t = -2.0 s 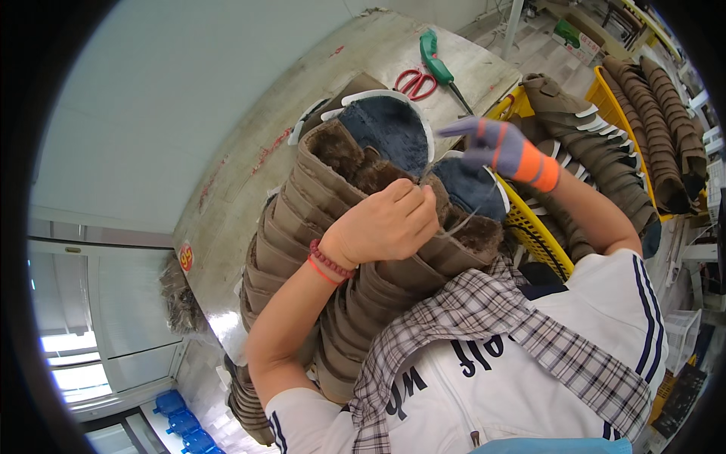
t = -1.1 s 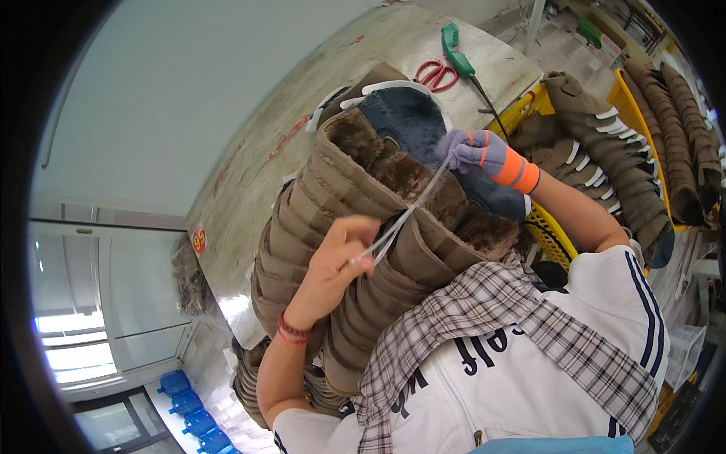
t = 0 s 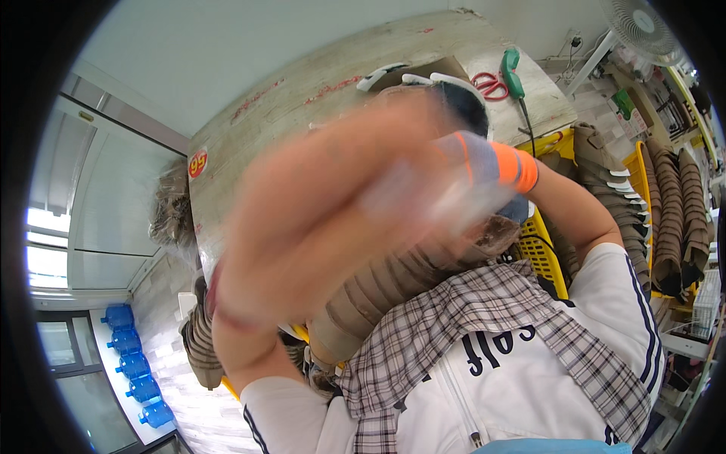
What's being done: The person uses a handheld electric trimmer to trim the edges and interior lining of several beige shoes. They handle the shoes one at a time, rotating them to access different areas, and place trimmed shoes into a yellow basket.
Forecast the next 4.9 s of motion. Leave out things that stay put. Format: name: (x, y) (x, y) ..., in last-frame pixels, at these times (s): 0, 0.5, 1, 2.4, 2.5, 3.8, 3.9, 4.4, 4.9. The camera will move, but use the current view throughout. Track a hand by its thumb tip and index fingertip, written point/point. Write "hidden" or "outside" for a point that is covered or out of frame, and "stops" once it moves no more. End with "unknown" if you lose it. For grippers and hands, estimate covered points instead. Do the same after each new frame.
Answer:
bundle of brown fur-lined shoe uppers: (380, 278) (370, 220) (364, 216) (357, 221) (356, 221) (371, 213) (369, 215) (371, 210) (368, 218)
white plastic tying ribbon: (465, 204) (422, 157) (452, 154) (414, 159) (414, 161) (416, 167) (417, 160) (454, 154) (464, 155)
red-handled scissors: (487, 87) (487, 87) (487, 87) (487, 87) (487, 87) (487, 87) (487, 87) (472, 95) (487, 116)
left hand: (415, 204)/(435, 187) (432, 199)/(433, 196) (421, 191)/(423, 198) (413, 199)/(414, 193) (414, 200)/(416, 195) (387, 252)/(385, 255) (382, 250)/(381, 255) (444, 182)/(437, 170) (453, 174)/(441, 163)
right hand: (433, 193)/(439, 196) (507, 127)/(496, 143) (529, 80)/(522, 88) (432, 199)/(427, 203) (433, 198)/(427, 202) (440, 179)/(444, 171) (447, 164)/(445, 160) (476, 101)/(471, 92) (494, 122)/(495, 112)

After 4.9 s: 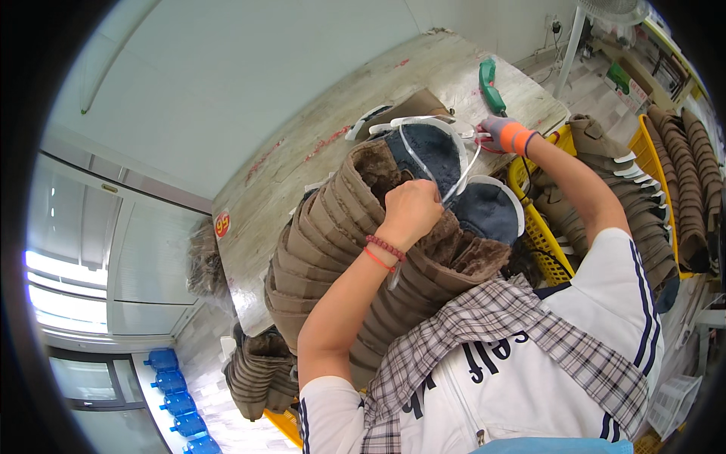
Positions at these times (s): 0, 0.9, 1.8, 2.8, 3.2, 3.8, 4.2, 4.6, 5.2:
bundle of brown fur-lined shoe uppers: (380, 255) (387, 255) (387, 255) (387, 255) (387, 255) (343, 279) outside outside hidden
white plastic tying ribbon: (448, 187) (401, 116) hidden hidden hidden hidden hidden hidden hidden
red-handled scissors: (479, 136) (479, 220) (478, 160) (450, 103) hidden hidden hidden (474, 111) (474, 111)
left hand: (440, 208)/(428, 200) (408, 53)/(423, 70) (424, 54)/(434, 61) (342, 186)/(349, 167) (307, 384)/(303, 382) (302, 402)/(303, 389) outside outside (418, 244)/(425, 232)
right hand: (486, 141)/(486, 131) (473, 251)/(479, 222) (494, 170)/(472, 175) (459, 114)/(466, 113) (503, 119)/(499, 116) (377, 250)/(369, 240) (233, 415)/(224, 414) (346, 279)/(342, 280) (486, 213)/(479, 207)

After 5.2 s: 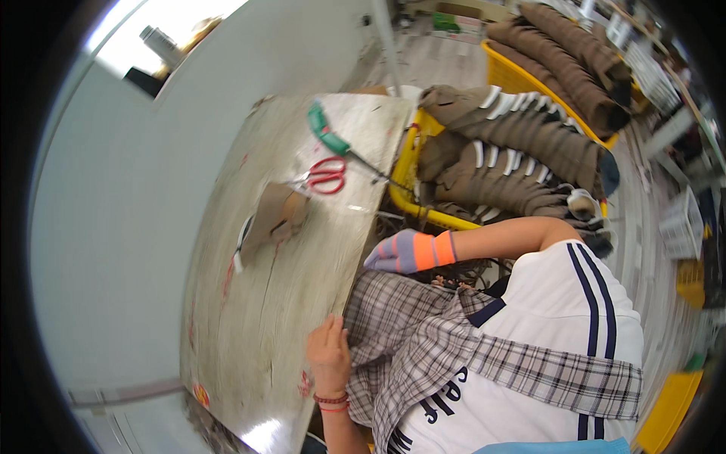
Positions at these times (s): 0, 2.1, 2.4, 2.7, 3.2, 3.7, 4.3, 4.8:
short stack of brown shoe uppers: hidden (323, 192) (239, 333) (246, 354) (233, 354) stops
stack of brown white-edged shoe uppers: (520, 187) (520, 187) (520, 187) (546, 201) (544, 208) (533, 205) (311, 188) (211, 296)
left hand: (340, 333)/(339, 321) (350, 302)/(325, 279) (273, 410)/(262, 392) (258, 407)/(247, 401) (235, 441)/(235, 434) (230, 330)/(221, 321) (359, 325)/(348, 320) (250, 387)/(229, 371)
right hand: (378, 269)/(371, 266) (386, 255)/(361, 243) (445, 195)/(441, 190) (549, 209)/(539, 198) (525, 194)/(521, 190) (539, 207)/(532, 205) (352, 244)/(346, 233) (400, 160)/(403, 160)

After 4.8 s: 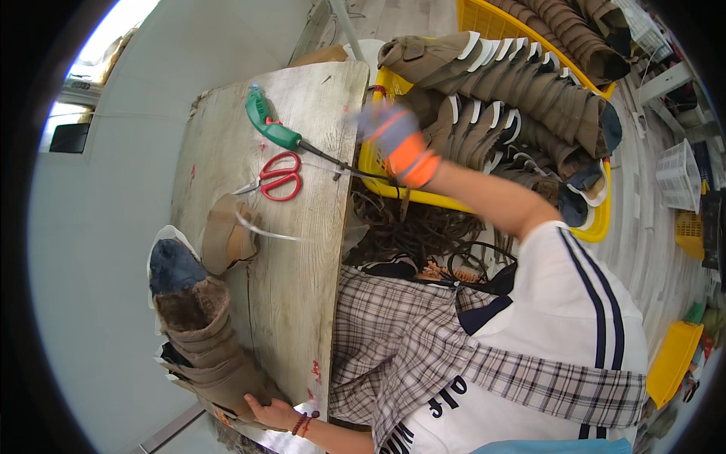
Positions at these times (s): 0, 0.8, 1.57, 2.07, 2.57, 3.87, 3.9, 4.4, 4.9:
stack of brown white-edged shoe uppers: (202, 329) (197, 318) (193, 367) stops
stack of brown white-edged shoe uppers: (474, 134) (450, 140) (234, 292) (207, 303) (206, 310) stops
stack of brown white-edged shoe uppers: (448, 62) (448, 62) (448, 62) (448, 62) (448, 62) (466, 86) (462, 87) (465, 91) (468, 105)
stack of brown white-edged shoe uppers: (531, 89) (531, 89) (531, 89) (531, 89) (531, 89) (534, 123) (533, 124) (538, 129) (548, 135)
left hand: (264, 402)/(241, 393) (230, 401)/(226, 397) (288, 359)/(256, 359) (246, 367)/(227, 368) (256, 379)/(236, 383) (278, 307)/(264, 290) (294, 286)/(281, 267) (408, 95)/(386, 67) (421, 100)/(398, 88)
right hand: (364, 147)/(368, 143) (458, 135)/(455, 136) (236, 342)/(250, 314) (366, 82)/(365, 77) (606, 122)/(591, 108) (551, 136)/(550, 138) (550, 138)/(549, 140) (544, 142)/(551, 151) (547, 146)/(554, 158)

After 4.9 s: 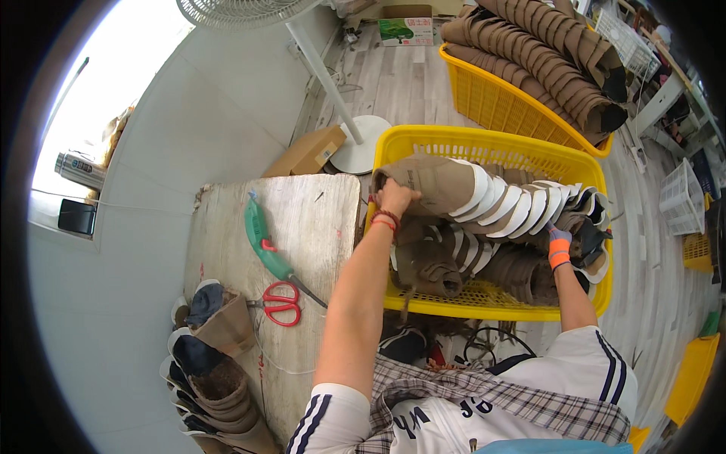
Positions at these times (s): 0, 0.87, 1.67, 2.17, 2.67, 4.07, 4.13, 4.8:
stack of brown white-edged shoe uppers: (465, 195) (438, 308) (234, 402) (250, 409) stops
stack of brown white-edged shoe uppers: (547, 210) hidden (273, 309) (240, 337) (251, 340) stops
small stack of brown fur-lined shoe uppers: hidden hidden hidden (556, 270) (536, 234) (252, 425) (250, 430) (241, 450)
left hand: (418, 194)/(395, 179) (363, 356)/(355, 324) (294, 443)/(244, 437) (285, 383)/(261, 365) (284, 401)/(262, 388) outside outside outside
right hand: (547, 219)/(554, 229) (563, 217)/(557, 203) (256, 321)/(254, 291) (554, 275)/(572, 286) (525, 263)/(548, 242) outside outside (521, 260)/(516, 238)

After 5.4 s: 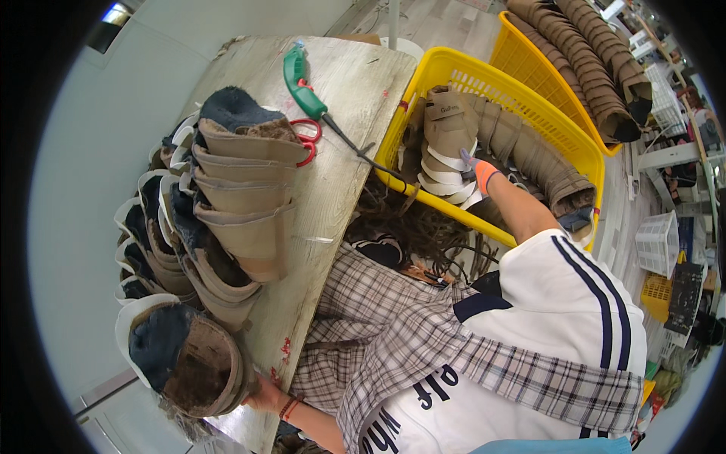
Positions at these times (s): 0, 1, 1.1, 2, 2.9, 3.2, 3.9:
small stack of brown fur-lined shoe uppers: (187, 358) hidden hidden hidden (193, 328) (205, 333) (141, 343)
curved stack of brown white-edged shoe uppers: (450, 148) (457, 140) (454, 141) (450, 139) (507, 112) (431, 39) (115, 255)
right hand: (466, 149)/(471, 164) (473, 146)/(476, 153) (477, 149)/(480, 152) (471, 160)/(471, 132) (552, 117)/(547, 106) (518, 34)/(504, 22) (212, 165)/(208, 138)

